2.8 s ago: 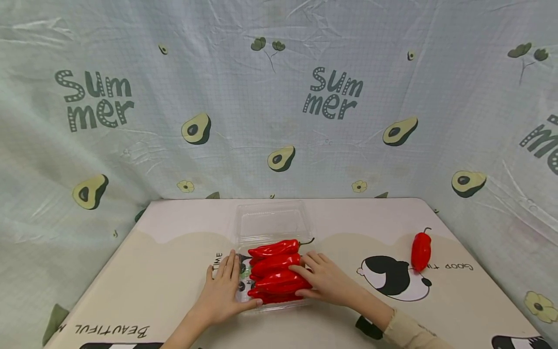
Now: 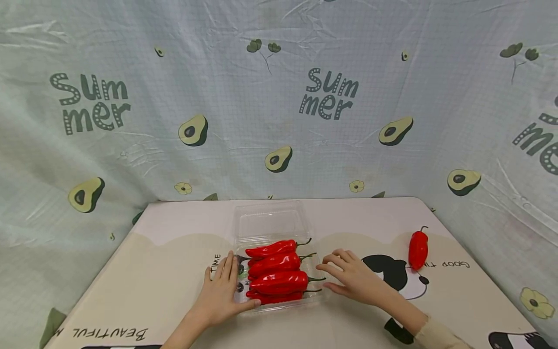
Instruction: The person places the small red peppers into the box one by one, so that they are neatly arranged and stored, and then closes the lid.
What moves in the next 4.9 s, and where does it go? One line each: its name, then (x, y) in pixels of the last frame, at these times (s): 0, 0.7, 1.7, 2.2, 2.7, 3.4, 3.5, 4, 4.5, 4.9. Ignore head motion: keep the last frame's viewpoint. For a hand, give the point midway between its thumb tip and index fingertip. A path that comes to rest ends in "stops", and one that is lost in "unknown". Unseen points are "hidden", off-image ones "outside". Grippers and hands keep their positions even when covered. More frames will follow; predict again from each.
right hand: (316, 277) (344, 271) (384, 254) (399, 252) (410, 248) (417, 246) (417, 247) (416, 250) stops

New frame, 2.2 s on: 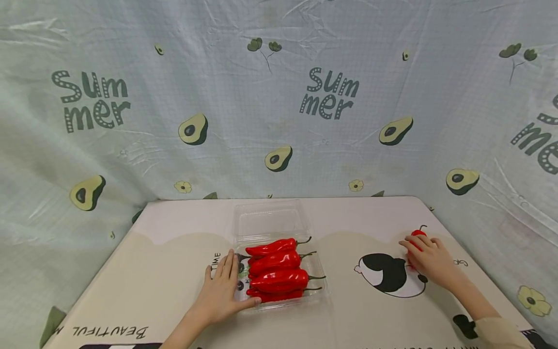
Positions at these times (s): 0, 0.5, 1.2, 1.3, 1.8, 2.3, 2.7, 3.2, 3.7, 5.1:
red chili pepper: (417, 246) (416, 248) (418, 247) (418, 247) (420, 249) (418, 249) (417, 249) (416, 248) (417, 248) (407, 252)
right hand: (398, 250) (410, 246) (416, 245) (416, 246) (416, 248) (413, 249) (413, 249) (412, 248) (412, 248) (404, 252)

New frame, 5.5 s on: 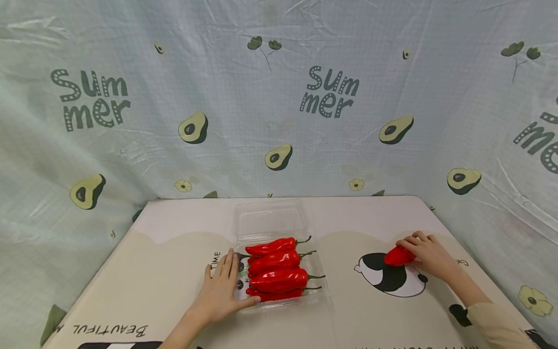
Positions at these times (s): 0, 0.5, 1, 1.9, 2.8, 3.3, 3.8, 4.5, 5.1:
red chili pepper: (402, 255) (389, 256) (379, 257) (365, 253) (347, 249) (334, 247) (316, 248) (285, 246) (272, 246)
right hand: (399, 254) (386, 258) (375, 258) (365, 254) (350, 250) (338, 249) (316, 249) (289, 246) (275, 245)

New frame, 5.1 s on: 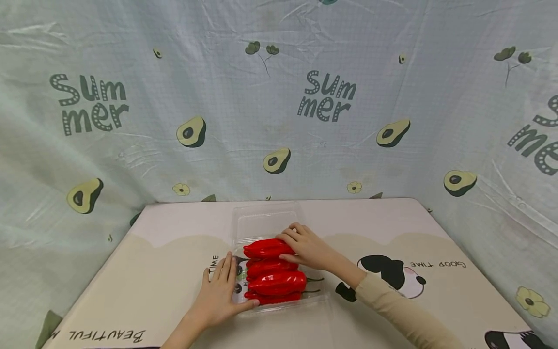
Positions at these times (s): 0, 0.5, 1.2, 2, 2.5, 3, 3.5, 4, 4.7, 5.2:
right hand: (274, 248) (272, 250) (273, 250) (286, 244) (297, 238) (305, 227) (308, 214) (312, 214) (308, 225) (306, 230)

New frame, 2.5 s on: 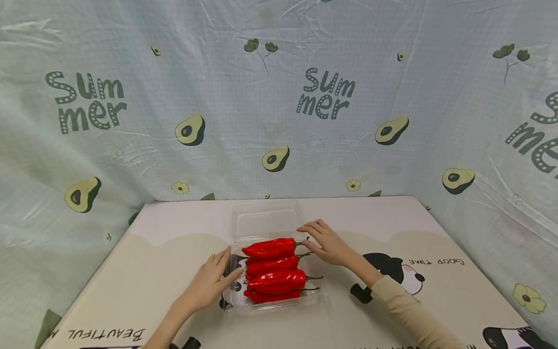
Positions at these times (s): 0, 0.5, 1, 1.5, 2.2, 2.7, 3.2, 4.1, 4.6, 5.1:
clear plastic clamshell box with hinged lid: (272, 257) (272, 257) (272, 257) (272, 257) (272, 257) (272, 256) (272, 254) (272, 246) stops
left hand: (233, 257) (222, 232) (208, 215) (214, 228) (222, 235) (228, 237) (228, 238) (224, 225) (220, 223) (219, 224)
right hand: (296, 237) (304, 226) (307, 212) (311, 213) (307, 223) (306, 228) (304, 228) (305, 224) (306, 225) (310, 218)

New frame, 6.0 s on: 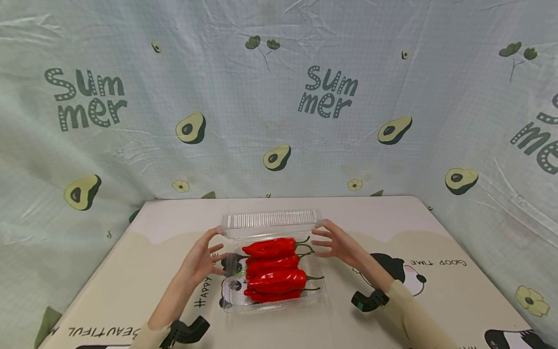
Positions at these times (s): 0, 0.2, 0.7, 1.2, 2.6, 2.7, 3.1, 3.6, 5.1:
clear plastic clamshell box with hinged lid: (273, 260) (273, 264) (275, 266) (275, 267) (274, 269) stops
left hand: (215, 228) (216, 232) (218, 254) (219, 277) (229, 300) (229, 300) (228, 302) (229, 306) (229, 307)
right hand: (315, 223) (320, 225) (322, 239) (324, 253) (324, 284) (324, 285) (325, 288) stops

